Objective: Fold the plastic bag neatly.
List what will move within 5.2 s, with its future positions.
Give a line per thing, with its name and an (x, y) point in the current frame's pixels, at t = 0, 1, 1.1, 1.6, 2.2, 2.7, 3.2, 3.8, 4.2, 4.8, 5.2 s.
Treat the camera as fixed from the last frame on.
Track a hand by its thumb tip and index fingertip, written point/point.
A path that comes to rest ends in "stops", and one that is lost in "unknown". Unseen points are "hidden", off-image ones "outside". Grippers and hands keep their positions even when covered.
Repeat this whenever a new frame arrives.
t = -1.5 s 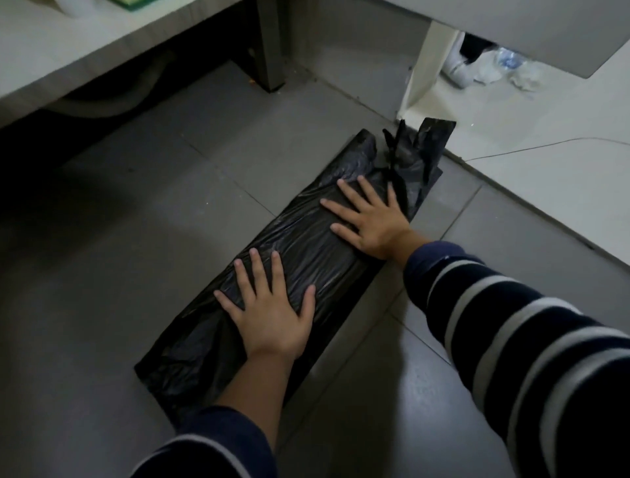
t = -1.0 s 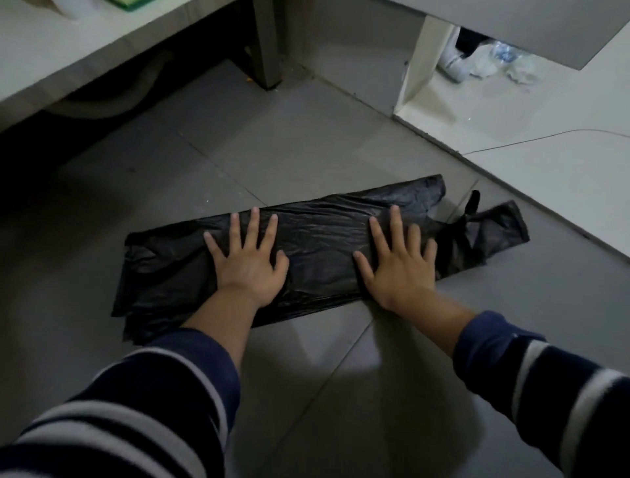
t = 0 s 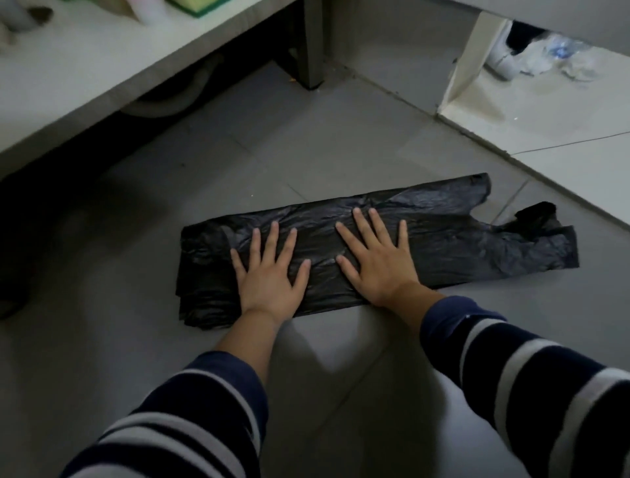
black plastic bag: (359, 246) (356, 241) (356, 240) (356, 238) (362, 233) (421, 210) (471, 238) (473, 246) (468, 243) (451, 238) (451, 236)
left hand: (305, 258)/(290, 226) (271, 267)/(238, 251) (272, 273)/(233, 253) (273, 275)/(232, 251) (310, 244)/(275, 190) (399, 271)/(429, 241) (456, 230)/(460, 194) (453, 220)/(442, 186) (437, 225)/(417, 190) (435, 242)/(417, 207) (420, 244)/(398, 218)
right hand: (339, 256)/(340, 220) (332, 267)/(338, 226) (332, 239)/(346, 202) (317, 248)/(329, 208) (369, 265)/(382, 225) (528, 182)/(452, 209) (532, 241)/(558, 199) (523, 219)/(533, 190) (559, 192)/(534, 182) (461, 233)/(459, 200) (490, 239)/(499, 212)

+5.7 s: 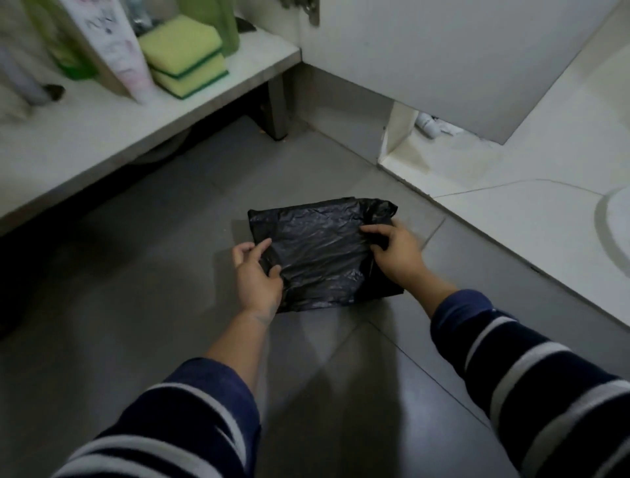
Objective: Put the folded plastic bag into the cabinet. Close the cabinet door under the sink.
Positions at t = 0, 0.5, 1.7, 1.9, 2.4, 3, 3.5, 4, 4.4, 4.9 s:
black plastic bag: (320, 253) (75, 157) outside outside outside stops
wood-grain cabinet door with white inside: (453, 54) (453, 54) (453, 54) (453, 54) (453, 54) (453, 54) (453, 54) outside outside outside
left hand: (276, 264)/(269, 240) outside outside outside outside outside unknown
right hand: (374, 244)/(361, 229) (161, 138)/(143, 113) outside outside outside/(18, 119) outside unknown

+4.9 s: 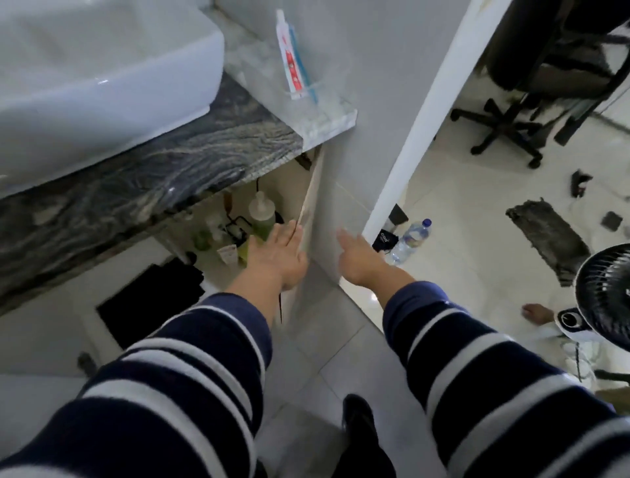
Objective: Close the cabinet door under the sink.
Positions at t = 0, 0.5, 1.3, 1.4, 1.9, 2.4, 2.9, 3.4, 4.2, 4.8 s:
wood-grain cabinet door with white inside: (300, 232) (300, 210) (279, 193) (278, 199) (205, 183) stops
wood-grain cabinet door with white inside: (34, 404) (34, 404) (34, 404) (34, 404) (34, 404) (34, 404) outside (92, 444) (102, 373) (101, 353)
left hand: (301, 247)/(300, 222) (287, 245)/(258, 219) (237, 236)/(205, 205) (225, 257)/(191, 223) outside outside outside (115, 472)/outside (115, 371)/(69, 332) (119, 312)/(67, 286)
right hand: (347, 257)/(337, 227) (299, 231)/(269, 205) (261, 217)/(237, 188) (266, 218)/(237, 188) (117, 404)/(61, 390) outside outside outside (160, 315)/(124, 321) (145, 302)/(107, 262)

